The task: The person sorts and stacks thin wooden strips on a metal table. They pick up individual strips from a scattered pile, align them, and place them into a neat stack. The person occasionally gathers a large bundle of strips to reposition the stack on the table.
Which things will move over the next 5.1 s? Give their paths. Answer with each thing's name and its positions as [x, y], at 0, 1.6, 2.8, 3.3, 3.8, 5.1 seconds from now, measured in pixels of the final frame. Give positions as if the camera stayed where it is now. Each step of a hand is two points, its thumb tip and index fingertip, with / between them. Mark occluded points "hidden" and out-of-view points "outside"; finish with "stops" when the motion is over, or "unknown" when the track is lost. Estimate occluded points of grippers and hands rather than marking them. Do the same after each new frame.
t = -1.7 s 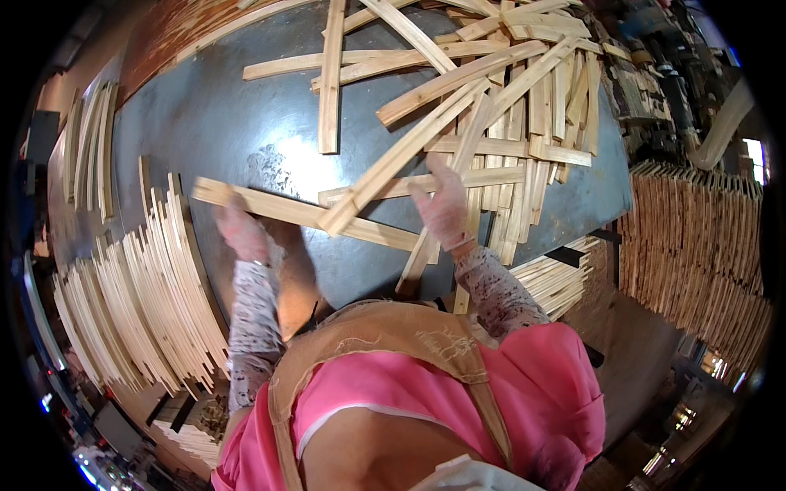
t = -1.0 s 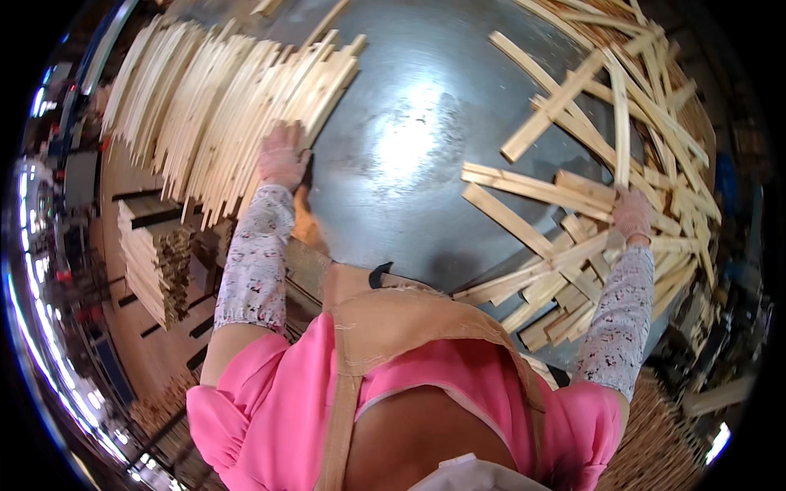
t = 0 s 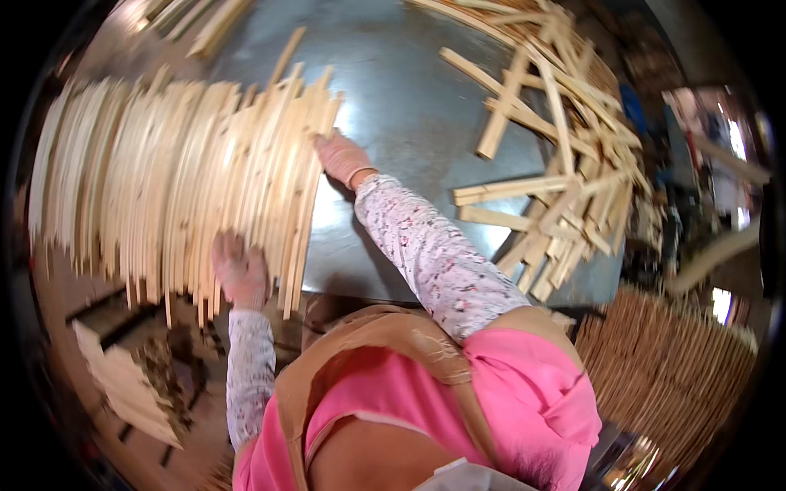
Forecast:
pale wooden strip: hidden [383, 181] [342, 200] hidden hidden hidden
pale wooden strip: hidden [511, 229] [475, 173] [321, 164] [330, 170] [330, 170]
pale wooden strip: hidden hidden [596, 132] [579, 104] [504, 126] [427, 165]
pale wooden strip: [504, 101] [504, 101] [504, 101] [504, 101] [530, 101] [409, 171]
pair of wooden strips: [510, 98] [510, 98] [510, 98] [510, 98] [510, 98] [469, 74]
left hand: [252, 250]/[230, 233] [353, 247]/[337, 237] [461, 227]/[452, 213] [325, 228]/[308, 201] [455, 172]/[449, 169] [397, 260]/[372, 233]
right hand: [324, 139]/[332, 140] [520, 186]/[515, 185] [494, 194]/[492, 184] [523, 145]/[530, 136] [542, 145]/[558, 134] [506, 100]/[508, 84]

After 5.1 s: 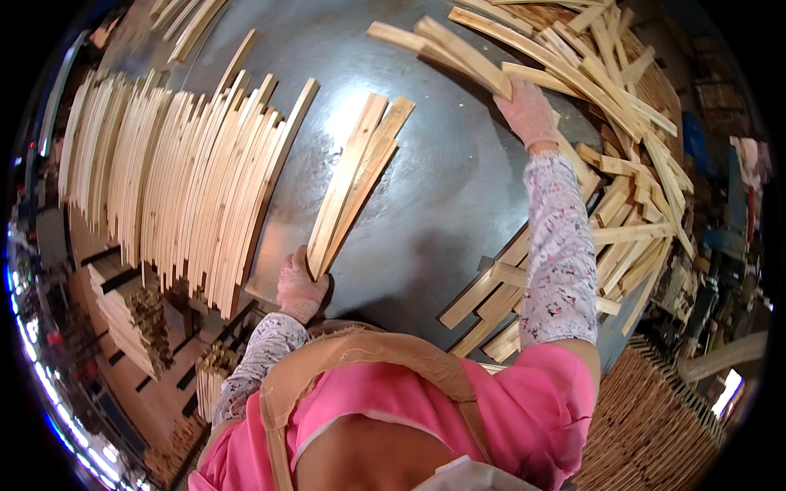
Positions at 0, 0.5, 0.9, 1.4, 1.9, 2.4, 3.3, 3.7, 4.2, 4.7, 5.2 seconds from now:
large bundle of wooden strips: [221, 184] [221, 184] [221, 184] [221, 184] [221, 184] [221, 184] [221, 184] [221, 184] [241, 212] [218, 215] [244, 195]
pale wooden strip: [345, 182] [333, 188] [314, 208] [234, 231] hidden hidden hidden hidden hidden hidden hidden
pale wooden strip: [366, 178] [342, 188] [326, 224] [235, 249] hidden hidden hidden hidden hidden hidden hidden
pair of wooden strips: [461, 64] [447, 132] [361, 223] hidden hidden hidden hidden hidden hidden hidden hidden
pale wooden strip: hidden hidden hidden [330, 221] [532, 347] [499, 374] hidden hidden hidden hidden hidden
pale wooden strip: hidden hidden [547, 299] [547, 299] [547, 299] [584, 306] [336, 200] [294, 241] hidden hidden hidden
pale wooden strip: [629, 233] [629, 233] [629, 233] [629, 233] [629, 233] [629, 233] [611, 239] [573, 203] [325, 208] hidden hidden
left hand: [325, 275]/[303, 242] [335, 270]/[320, 227] [316, 238]/[332, 233] [296, 305]/[285, 268] [421, 342]/[435, 314] [512, 283]/[529, 259] [303, 262]/[297, 256] [281, 273]/[269, 262] [196, 267]/[178, 261] [170, 271]/[170, 279] [195, 180]/[191, 165]
right hand: [504, 100]/[511, 79] [438, 126]/[445, 110] [356, 218]/[356, 208] [305, 229]/[335, 208] [486, 348]/[505, 345] [497, 369]/[500, 368] [560, 259]/[574, 240] [570, 216]/[576, 201] [315, 169]/[343, 151] [336, 155]/[356, 140] [354, 140]/[384, 123]

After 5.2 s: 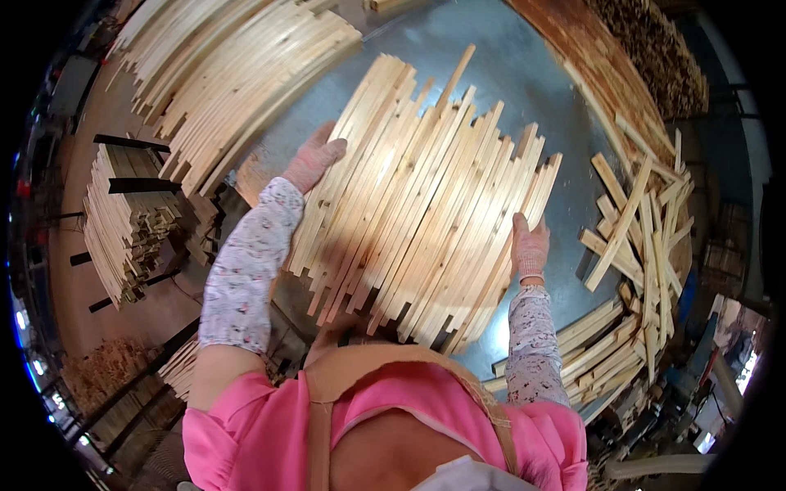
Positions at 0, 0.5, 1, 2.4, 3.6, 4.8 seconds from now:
large bundle of wooden strips: [418, 209] [419, 222] [420, 218] [445, 31] [350, 197] [197, 28]
left hand: [346, 149]/[332, 124] [353, 162]/[338, 133] [356, 146]/[335, 124] [404, 23]/outside [290, 183]/[293, 160] [165, 40]/[179, 15]
right hand: [517, 215]/[535, 210] [519, 228]/[536, 215] [530, 193]/[557, 179] [563, 121]/[606, 95] [401, 261]/[415, 246] [233, 44]/[262, 18]

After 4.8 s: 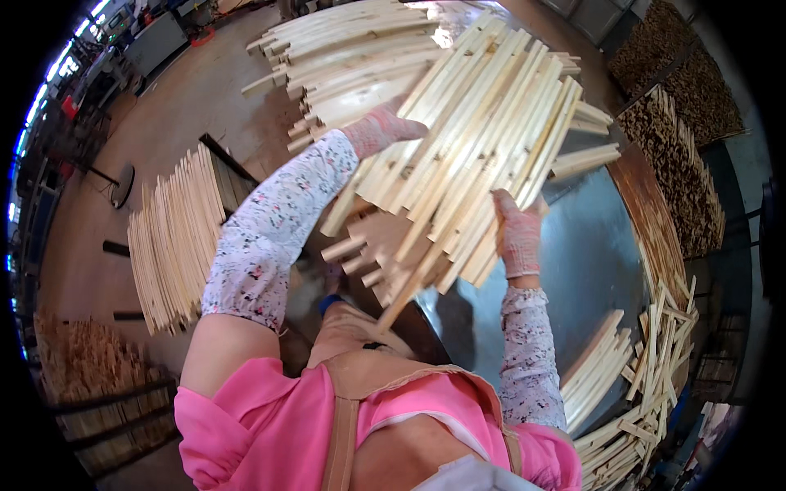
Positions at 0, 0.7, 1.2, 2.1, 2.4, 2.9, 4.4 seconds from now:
large bundle of wooden strips: [467, 147] [388, 114] [394, 130] stops
long wooden strip: hidden hidden [320, 71] [382, 47] [379, 54] [398, 116] [441, 223]
left hand: [433, 135]/[427, 101] [359, 68]/[358, 65] [313, 98]/[320, 90] [303, 83]/[310, 73] [298, 52]/[302, 39] [399, 121]/[408, 115] [412, 255]/[414, 246]
right hand: [501, 196]/[520, 180] [374, 118]/[400, 133] [385, 120]/[412, 130] [491, 13]/[493, 18] [500, 77]/[505, 80] [397, 243]/[397, 245] [418, 319]/[426, 308]

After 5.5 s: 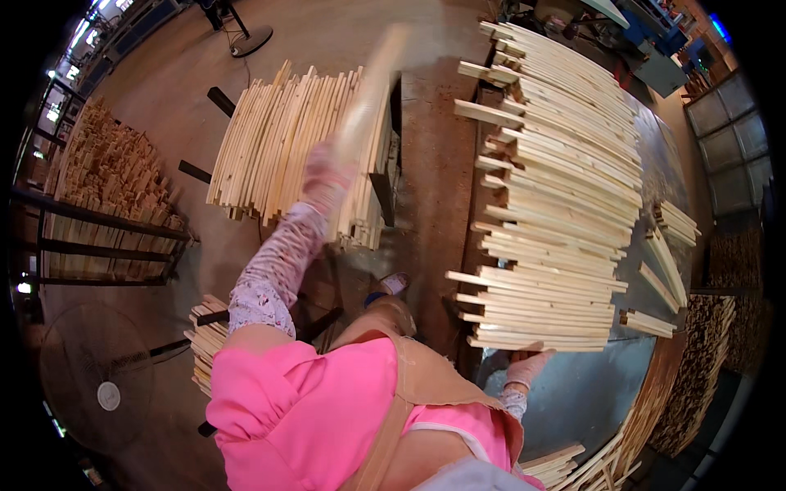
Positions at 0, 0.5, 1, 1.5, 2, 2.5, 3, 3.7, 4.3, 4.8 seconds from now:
small bundle of wooden strips: [550, 466] [550, 466] [523, 481] [522, 490] [537, 485] [599, 487] [517, 441] [521, 431] [555, 287] [551, 269]
left hand: [362, 166]/[352, 148] [319, 146]/[305, 142] [516, 321]/[535, 296] [524, 449]/[537, 427] [531, 443]/[540, 423] [608, 448]/[618, 431] [522, 395]/[526, 390] [509, 402]/[522, 378] [552, 248]/[563, 229] [562, 226]/[570, 207]
right hand: [556, 348]/[540, 338] [505, 335]/[512, 331] [506, 477]/[511, 477] [516, 476]/[514, 476] [524, 469]/[530, 470] outside/[585, 478] [500, 449]/[509, 447] [503, 437]/[512, 435] [546, 297]/[549, 318] [538, 284]/[542, 307]

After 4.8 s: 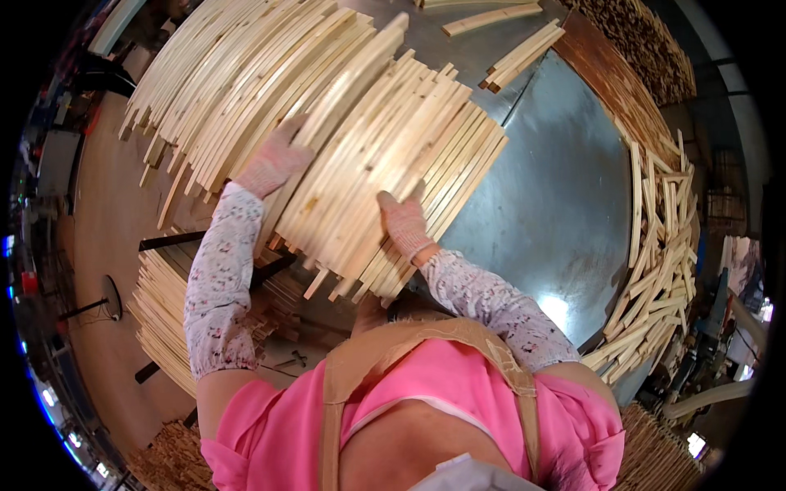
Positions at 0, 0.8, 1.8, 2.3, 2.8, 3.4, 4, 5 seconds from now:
small bundle of wooden strips: [368, 172] [401, 177] stops
long wooden strip: [329, 117] [448, 185] [429, 206] [423, 169] [365, 160] hidden hidden hidden
reddish wooden strip: hidden [448, 223] [501, 222] [566, 288] [587, 297] [606, 401] [557, 410] hidden
left hand: [312, 151]/[306, 118] [440, 209]/[427, 187] [403, 186]/[405, 173] [421, 177]/[426, 179] [373, 157]/[378, 143] [569, 290]/[569, 255] [570, 342]/[585, 327] [575, 262]/[574, 236]
right hand: [377, 195]/[418, 187] [442, 205]/[449, 191] [486, 238]/[485, 230] [568, 289]/[556, 291] [580, 312]/[570, 311] [582, 409]/[581, 405] [562, 401]/[559, 401] [572, 364]/[577, 356]

